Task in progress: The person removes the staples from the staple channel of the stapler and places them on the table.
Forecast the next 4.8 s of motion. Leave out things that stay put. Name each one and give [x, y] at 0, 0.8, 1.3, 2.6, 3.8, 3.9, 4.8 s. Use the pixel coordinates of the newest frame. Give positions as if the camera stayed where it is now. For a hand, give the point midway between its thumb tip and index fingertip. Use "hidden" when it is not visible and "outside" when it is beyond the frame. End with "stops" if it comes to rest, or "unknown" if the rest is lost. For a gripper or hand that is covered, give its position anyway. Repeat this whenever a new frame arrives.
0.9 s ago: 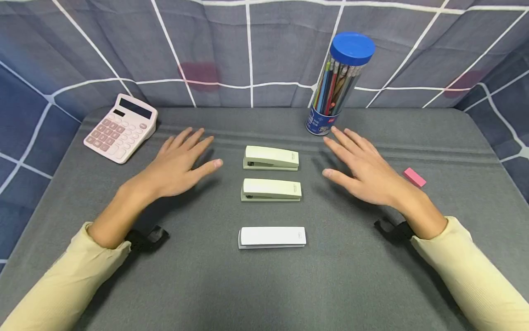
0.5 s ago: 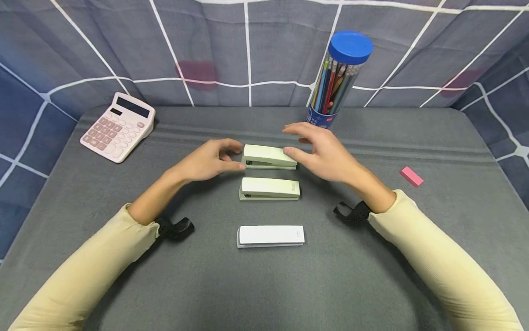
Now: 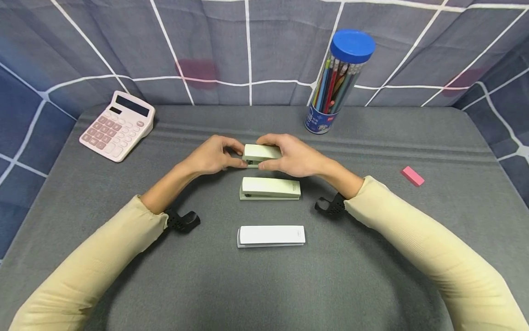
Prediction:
light green stapler: [269, 156] [269, 156] [268, 154] [281, 159] [291, 160] stops
right hand: [254, 157] [255, 155] [259, 151] [303, 142] [307, 150] [294, 151] [262, 163]

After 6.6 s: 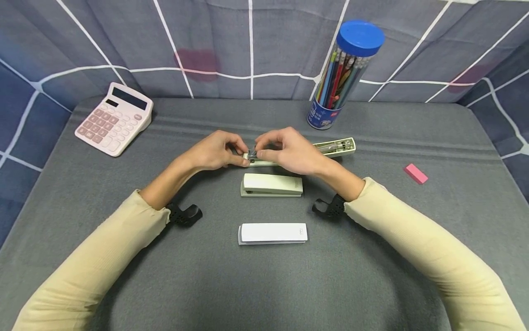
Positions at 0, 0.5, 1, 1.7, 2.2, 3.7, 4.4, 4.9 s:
silver strip of staples: [252, 154] [251, 155] [256, 151] [259, 152] [264, 144] [366, 146] [369, 153] [365, 159]
right hand: [254, 155] [249, 150] [252, 154] [253, 153] [260, 147] [360, 148] [366, 154] [363, 159]

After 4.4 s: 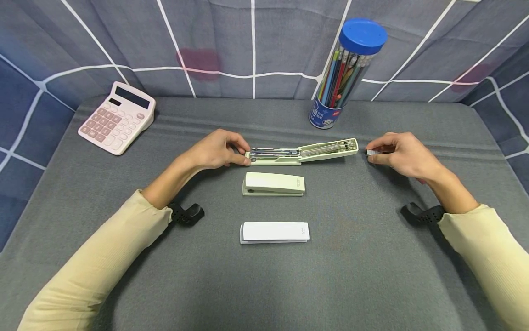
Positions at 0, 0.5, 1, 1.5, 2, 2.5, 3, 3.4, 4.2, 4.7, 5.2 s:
left hand: [247, 158] [247, 158] [246, 158] [247, 158] [246, 157] [246, 156] [242, 176] [243, 189] stops
right hand: [368, 153] [365, 159] [365, 159] [365, 149] [299, 182] [289, 186] [289, 186] [288, 186] [260, 188] stops

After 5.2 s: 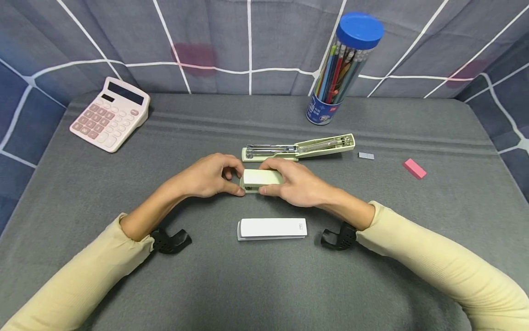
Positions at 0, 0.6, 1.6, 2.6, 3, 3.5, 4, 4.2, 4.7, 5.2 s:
light green stapler: [270, 181] [270, 181] [270, 182] [271, 179] [285, 183] [296, 184] stops
right hand: [256, 185] [257, 186] [253, 187] [262, 180] [302, 174] [332, 178] [332, 182] [333, 181] [310, 177] [267, 192]

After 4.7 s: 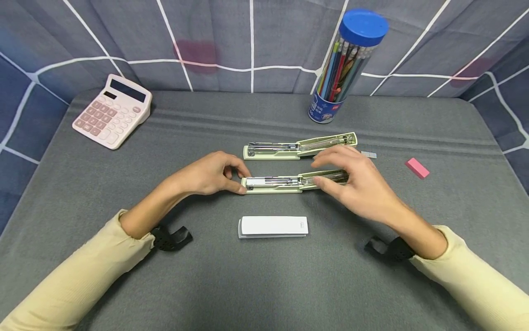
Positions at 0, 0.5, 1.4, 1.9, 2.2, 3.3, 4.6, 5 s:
right hand: [312, 176] [268, 191] [265, 190] [265, 190] [265, 191] [251, 183] [254, 182] [255, 180]

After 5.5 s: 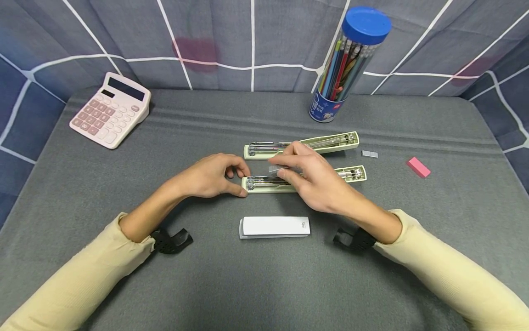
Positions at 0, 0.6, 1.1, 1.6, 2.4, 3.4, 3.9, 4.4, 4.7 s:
silver strip of staples: [275, 168] [348, 175] [381, 169] [374, 172] stops
right hand: [272, 168] [344, 179] [376, 171] [372, 174] [372, 174] [325, 192] [286, 228] stops

